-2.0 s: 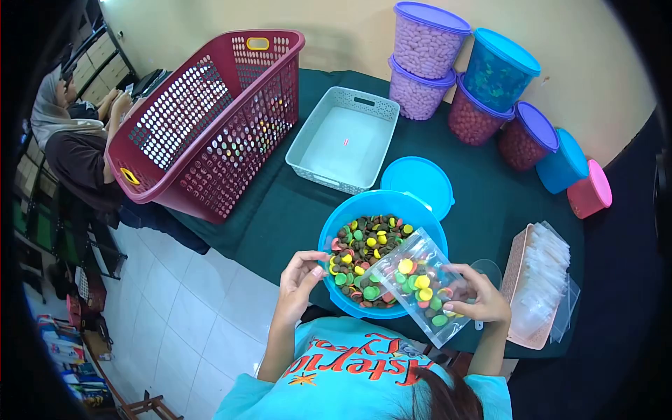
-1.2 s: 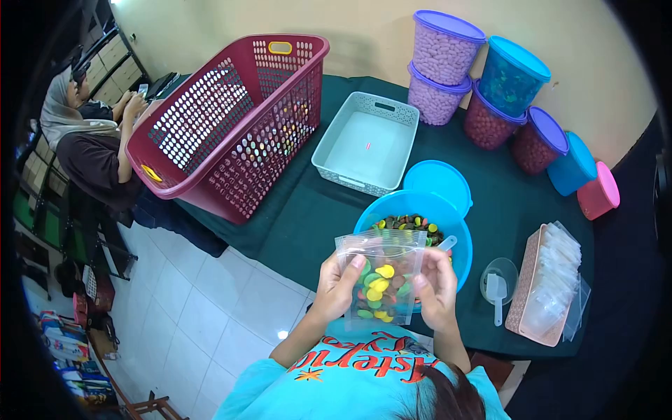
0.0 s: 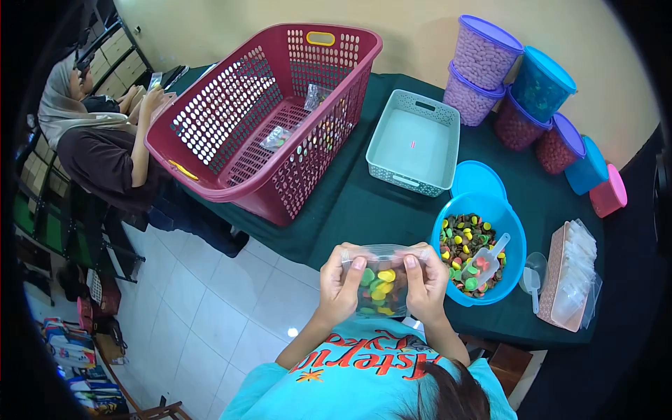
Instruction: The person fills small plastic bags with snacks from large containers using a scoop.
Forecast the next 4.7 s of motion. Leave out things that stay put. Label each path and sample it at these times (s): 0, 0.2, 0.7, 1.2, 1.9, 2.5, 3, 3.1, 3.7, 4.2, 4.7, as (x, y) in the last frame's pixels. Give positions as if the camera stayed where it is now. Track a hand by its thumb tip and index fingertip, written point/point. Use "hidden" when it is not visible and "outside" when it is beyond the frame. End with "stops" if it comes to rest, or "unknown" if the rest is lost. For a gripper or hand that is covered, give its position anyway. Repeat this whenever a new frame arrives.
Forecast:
clear zip bag filled with colorful snacks: (382, 282) (386, 282) (404, 288) (414, 293) (420, 290) (378, 304) (299, 295) (294, 293) (319, 289) (348, 297) (337, 304)
left hand: (361, 261)/(368, 257) (364, 259)/(369, 258) (392, 265)/(394, 262) (410, 272)/(413, 266) (417, 274)/(419, 268) (356, 293)/(355, 291) (280, 287)/(275, 287) (276, 284)/(270, 286) (305, 281)/(303, 278) (339, 286)/(339, 282) (329, 295)/(326, 292)
right hand: (408, 257)/(397, 256) (409, 258)/(400, 255) (412, 263)/(410, 263) (422, 273)/(422, 270) (428, 273)/(429, 267) (402, 284)/(403, 280) (318, 274)/(337, 280) (313, 269)/(332, 277) (331, 283)/(327, 275) (349, 284)/(350, 280) (342, 290)/(344, 286)

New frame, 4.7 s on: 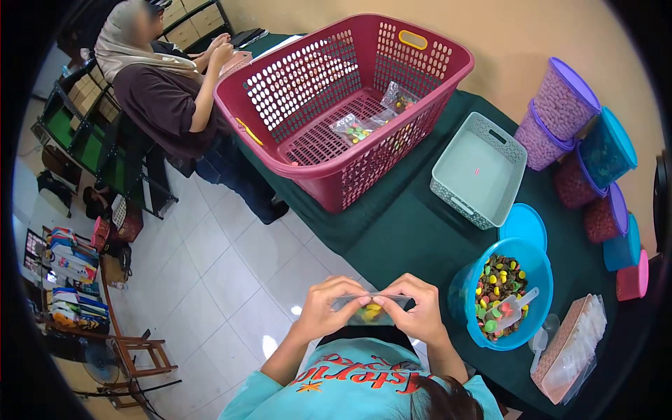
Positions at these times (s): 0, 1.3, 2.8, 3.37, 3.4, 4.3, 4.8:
clear zip bag filled with colorful snacks: (371, 310) (366, 92) hidden hidden hidden hidden hidden
left hand: (365, 299)/(363, 295) (281, 224)/(290, 209) outside outside (508, 419)/(512, 419) (542, 404)/(551, 387) (557, 395)/(564, 378)
right hand: (380, 299)/(383, 295) (420, 87)/(421, 88) outside outside outside (562, 390)/(570, 385) (573, 382)/(576, 380)

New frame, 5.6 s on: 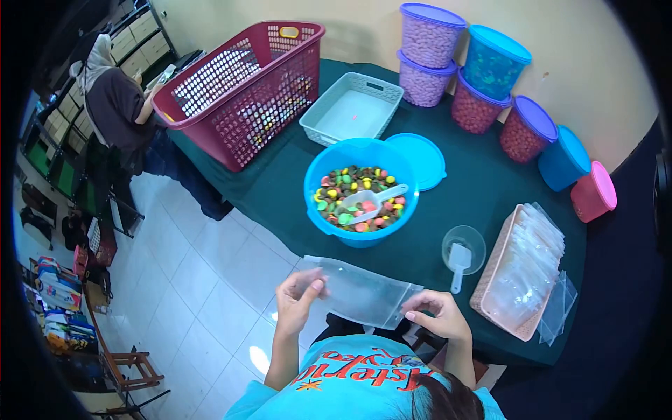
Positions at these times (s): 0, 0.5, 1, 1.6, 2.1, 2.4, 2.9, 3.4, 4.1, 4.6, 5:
empty clear zip bag: (360, 292) (288, 267) (311, 254) (322, 229) (258, 178) (252, 166) (253, 157) (261, 159) (278, 187) (287, 192) (285, 178)
left hand: (321, 284)/(321, 274) (242, 264)/(209, 244) (332, 289)/(301, 219) (341, 262)/(309, 193) (213, 181)/(239, 150) (200, 162)/(238, 131) (198, 147)/(237, 113) (201, 151)/(263, 122) (227, 200)/(265, 155) (239, 215)/(274, 159) (232, 188)/(274, 145)
right hand: (408, 315)/(405, 307) (327, 284)/(325, 281) (320, 254)/(321, 255) (361, 225)/(359, 226) (317, 226)/(327, 186) (304, 196)/(313, 179) (292, 185)/(290, 187) (302, 194)/(301, 194) (333, 211)/(341, 188) (318, 218)/(317, 196) (309, 211)/(322, 200)

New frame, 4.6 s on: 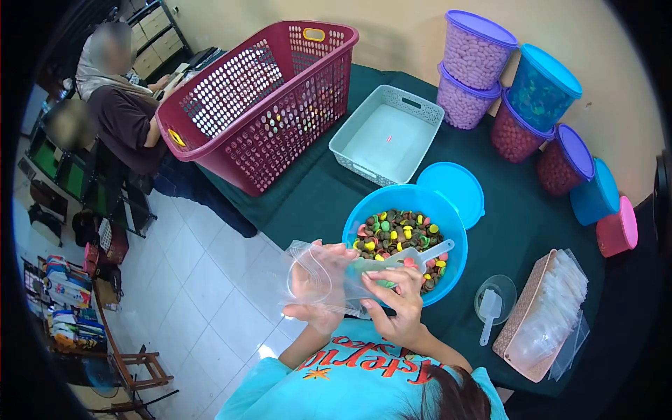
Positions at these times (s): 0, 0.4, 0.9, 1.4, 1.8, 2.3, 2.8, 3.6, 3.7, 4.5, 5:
empty clear zip bag: (331, 281) (327, 262) (306, 229) (303, 240) (300, 265) (305, 293) (364, 312) (328, 256) (322, 253) (310, 266) (336, 299)
translucent plastic snack scoop: (415, 259) (415, 259) (415, 259) (415, 259) (415, 259) (415, 259) (415, 259) (415, 259) (407, 266) (410, 206) (392, 212)
left hand: (278, 326)/(313, 240) (264, 290)/(311, 216) (222, 229)/(283, 176) (223, 248)/(283, 191) (218, 269)/(275, 215) (224, 300)/(267, 256) (362, 354)/(363, 284) (320, 295)/(339, 233) (309, 288)/(333, 231) (325, 295)/(305, 240) (353, 325)/(342, 268)
right hand: (364, 302)/(365, 280) (353, 293)/(369, 283) (346, 273)/(373, 225) (334, 277)/(352, 239) (349, 307)/(359, 269) (354, 332)/(356, 298) (368, 339)/(382, 284) (405, 260)/(400, 234) (432, 259)/(423, 235) (431, 218)/(426, 196) (416, 224)/(404, 207)

